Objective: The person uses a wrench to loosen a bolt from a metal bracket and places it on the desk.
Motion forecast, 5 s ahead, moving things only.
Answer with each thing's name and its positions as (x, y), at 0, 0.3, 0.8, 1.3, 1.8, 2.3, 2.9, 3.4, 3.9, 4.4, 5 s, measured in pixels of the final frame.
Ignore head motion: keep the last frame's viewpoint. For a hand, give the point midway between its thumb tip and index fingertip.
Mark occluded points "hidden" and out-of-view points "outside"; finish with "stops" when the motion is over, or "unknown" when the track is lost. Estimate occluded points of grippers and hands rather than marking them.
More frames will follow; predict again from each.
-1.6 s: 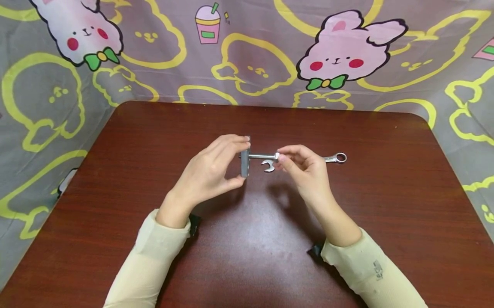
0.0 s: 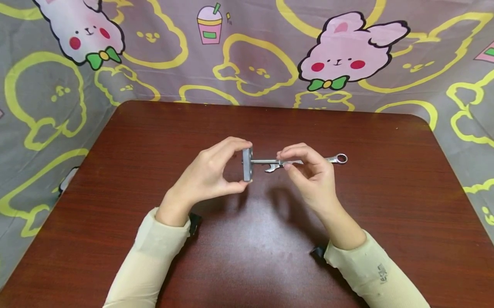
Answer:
right hand: (283, 160) (284, 159) (281, 163) (280, 161) (280, 166) (282, 168) (281, 167) (280, 164) (281, 162) (282, 170) (286, 165)

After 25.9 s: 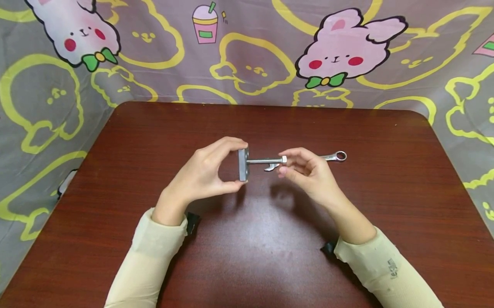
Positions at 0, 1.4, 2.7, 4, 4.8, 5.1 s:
gray metal bracket: (243, 164) (245, 165) (243, 171) (227, 156) (239, 140) (242, 140)
silver hex bolt: (267, 161) (268, 161) (270, 169) (266, 149) (268, 140) (271, 138)
left hand: (244, 164) (246, 164) (243, 171) (223, 156) (237, 139) (239, 138)
right hand: (280, 166) (282, 162) (282, 171) (275, 147) (276, 137) (278, 135)

